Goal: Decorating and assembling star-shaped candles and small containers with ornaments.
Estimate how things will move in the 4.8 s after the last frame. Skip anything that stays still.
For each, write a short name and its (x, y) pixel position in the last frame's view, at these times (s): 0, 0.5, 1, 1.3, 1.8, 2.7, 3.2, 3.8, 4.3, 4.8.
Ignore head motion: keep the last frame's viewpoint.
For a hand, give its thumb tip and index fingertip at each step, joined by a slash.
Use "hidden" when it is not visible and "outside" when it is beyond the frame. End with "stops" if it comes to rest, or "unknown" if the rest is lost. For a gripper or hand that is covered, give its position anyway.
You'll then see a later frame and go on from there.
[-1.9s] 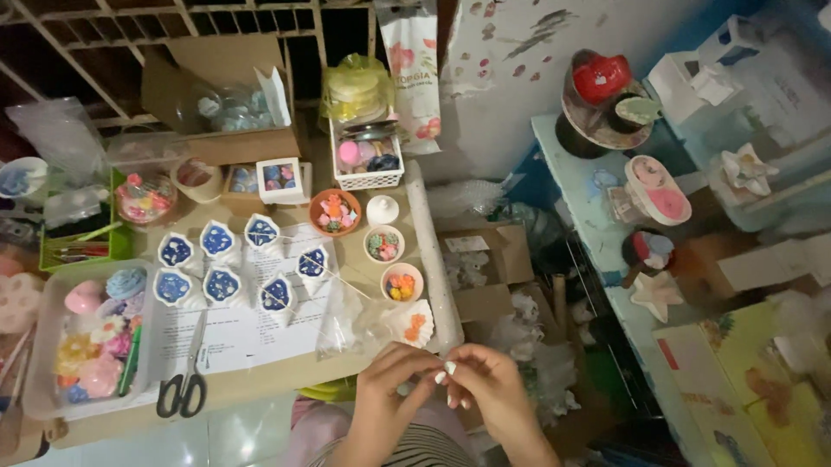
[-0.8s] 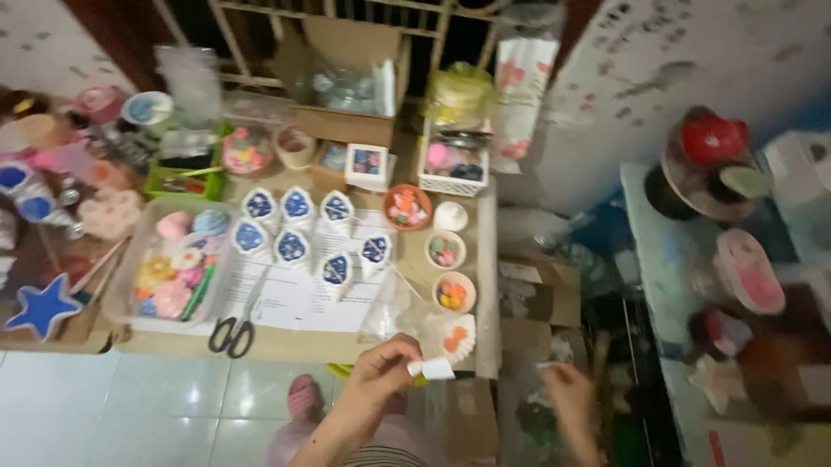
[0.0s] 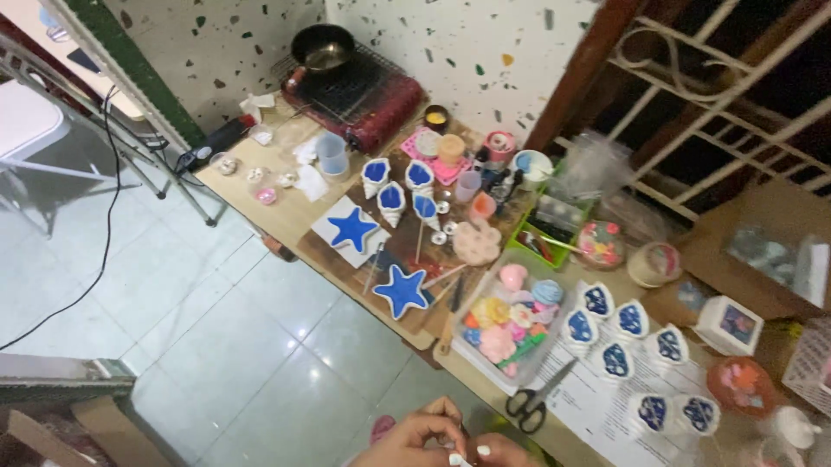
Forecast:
small white label sticker: (460, 461) (429, 371) (468, 368) (456, 343) (430, 205) (411, 205) (410, 225) hidden hidden hidden
blue star candle in white dish: (403, 291) (403, 291) (407, 289) (405, 277) (403, 204) (403, 204) (405, 223) (391, 283) (406, 277) (402, 275)
left hand: (457, 463)/(458, 457) (420, 349)/(422, 339) (415, 308)/(392, 264) (408, 299)/(392, 253) (373, 200)/(409, 201) (375, 210)/(418, 213) (379, 229)/(415, 234) (390, 306)/(384, 252) (399, 298)/(399, 252) (328, 250)/(323, 242)
right hand: (488, 458)/(468, 462) (447, 378)/(437, 380) (479, 364)/(475, 363) (470, 343)/(466, 341) (437, 210)/(442, 210) (406, 206)/(442, 186) (414, 221)/(450, 207) (424, 292)/(428, 284) (445, 294)/(445, 289) (451, 300)/(454, 300)

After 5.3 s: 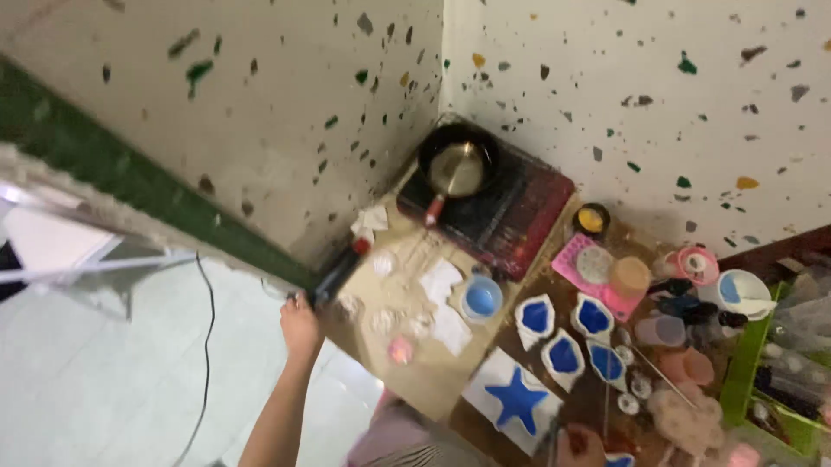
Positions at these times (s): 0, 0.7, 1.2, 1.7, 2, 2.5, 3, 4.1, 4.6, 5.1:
black heat gun with red nozzle: (338, 272) (326, 275) (291, 274) (325, 382) (319, 418) (352, 463) outside (549, 449) (522, 457) (521, 457)
left hand: (318, 310)/(305, 295) (317, 313)/(301, 296) (274, 318)/(265, 298) (289, 416)/(294, 394) (304, 388)/(294, 383) (312, 362)/(320, 359) (354, 435)/(359, 419) outside/(560, 466) outside outside
right hand: (563, 430)/(573, 426) (554, 461)/(561, 460) (509, 426)/(521, 423) (324, 397)/(310, 374) (337, 436)/(321, 408) outside/(367, 443) outside (534, 451)/(572, 436) outside/(540, 455) outside

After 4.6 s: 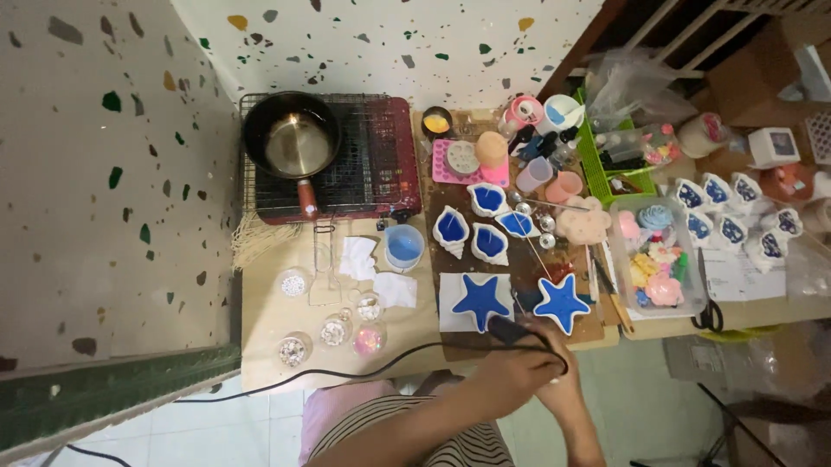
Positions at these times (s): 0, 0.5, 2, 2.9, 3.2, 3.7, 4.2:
black heat gun with red nozzle: (522, 339) (522, 340) (523, 338) (502, 303) (496, 287) (500, 301) (517, 307)
left hand: (540, 382)/(557, 371) (549, 426)/(559, 401) (363, 367)/(363, 355) (357, 369)/(356, 358) (357, 370)/(355, 358) (355, 371)/(354, 360) (358, 367)/(359, 355)
right hand: (523, 364)/(528, 326) (525, 360)/(538, 339) (513, 349)/(539, 334) (492, 316)/(513, 292) (487, 301)/(505, 271) (491, 313)/(506, 285) (509, 322)/(527, 295)

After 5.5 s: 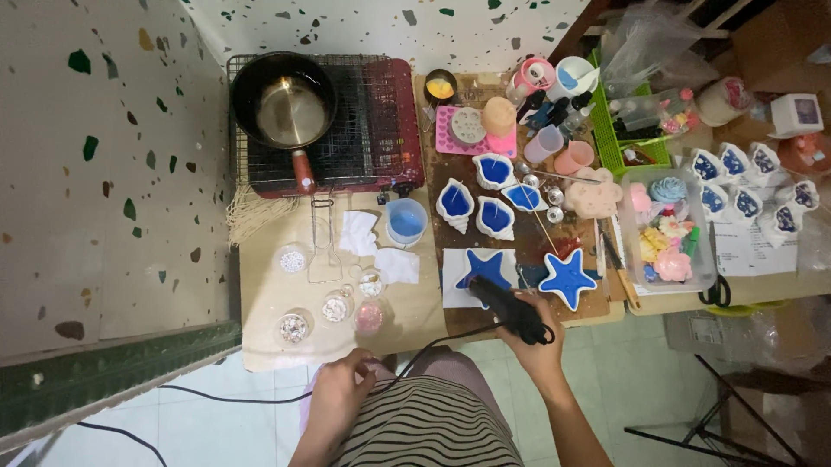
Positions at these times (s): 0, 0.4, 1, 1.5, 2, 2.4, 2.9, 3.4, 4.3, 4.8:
black heat gun with red nozzle: (509, 310) (503, 318) (514, 316) (526, 320) (523, 334) (525, 317) (518, 315) (519, 308) (519, 311) (515, 302)
right hand: (498, 325)/(519, 296) (493, 333)/(513, 304) (497, 331)/(520, 303) (513, 338)/(536, 309) (513, 351)/(535, 321) (513, 338)/(535, 309) (509, 331)/(534, 301) (503, 324)/(526, 299) (507, 329)/(530, 300) (505, 324)/(525, 291)

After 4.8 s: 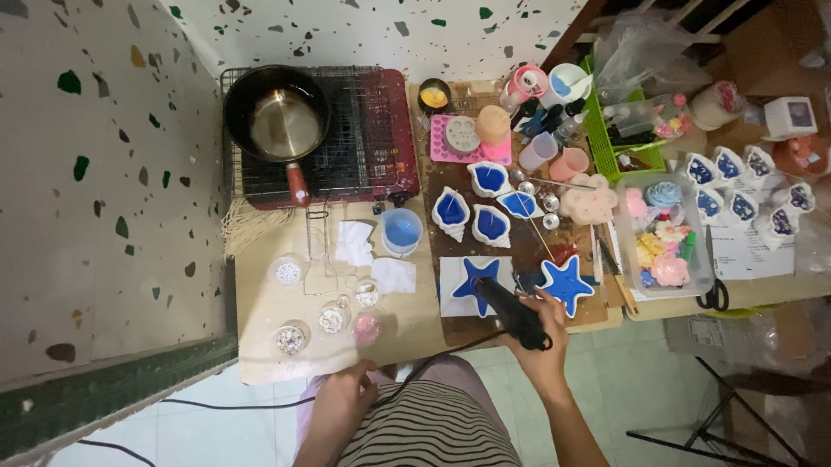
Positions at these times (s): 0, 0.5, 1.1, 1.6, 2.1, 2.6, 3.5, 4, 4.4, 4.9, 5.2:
black heat gun with red nozzle: (512, 313) (498, 318) (501, 323) (519, 311) (521, 298) (520, 304) (499, 267) (498, 255) (514, 280) (535, 319) (533, 320)
left hand: (373, 391)/(375, 371) (373, 393)/(371, 374) (374, 397)/(375, 375) (373, 392)/(373, 373) (374, 388)/(374, 370) (374, 389)/(374, 371) (356, 370)/(356, 346) (351, 363)/(350, 349) (354, 369)/(356, 356) (363, 373)/(365, 361) (365, 372)/(365, 364)
right hand: (502, 335)/(521, 302) (494, 337)/(511, 304) (491, 342)/(513, 309) (507, 329)/(530, 300) (512, 312)/(535, 287) (511, 323)/(531, 295) (491, 280)/(506, 252) (492, 270)/(504, 239) (506, 293)/(520, 266) (527, 329)/(551, 311) (523, 331)/(548, 312)

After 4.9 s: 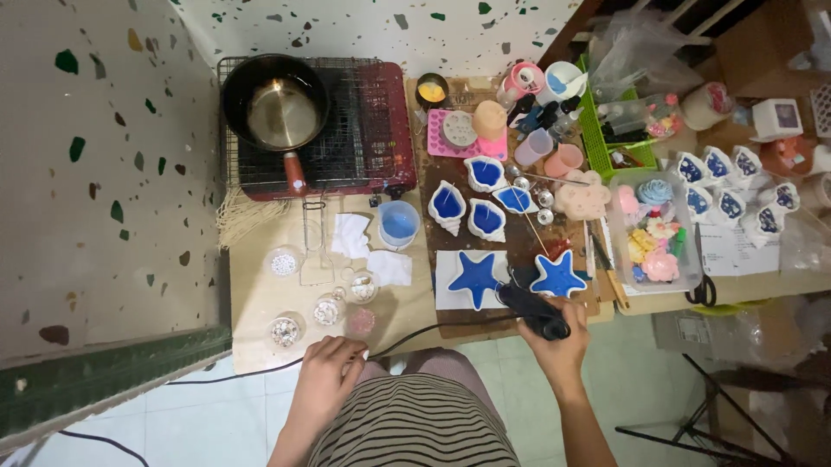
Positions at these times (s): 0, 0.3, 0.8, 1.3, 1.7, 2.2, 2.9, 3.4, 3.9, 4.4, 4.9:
black heat gun with red nozzle: (531, 309) (529, 310) (525, 305) (514, 324) (511, 319) (520, 310) (515, 303) (506, 303) (511, 302) (513, 293) (513, 294)
right hand: (522, 319)/(546, 301) (519, 320)/(543, 302) (515, 315)/(539, 299) (503, 334)/(526, 311) (502, 335)/(524, 311) (511, 324)/(535, 302) (507, 318)/(530, 291) (495, 320)/(517, 295) (502, 316)/(527, 291) (506, 308)/(528, 281) (507, 309)/(525, 285)

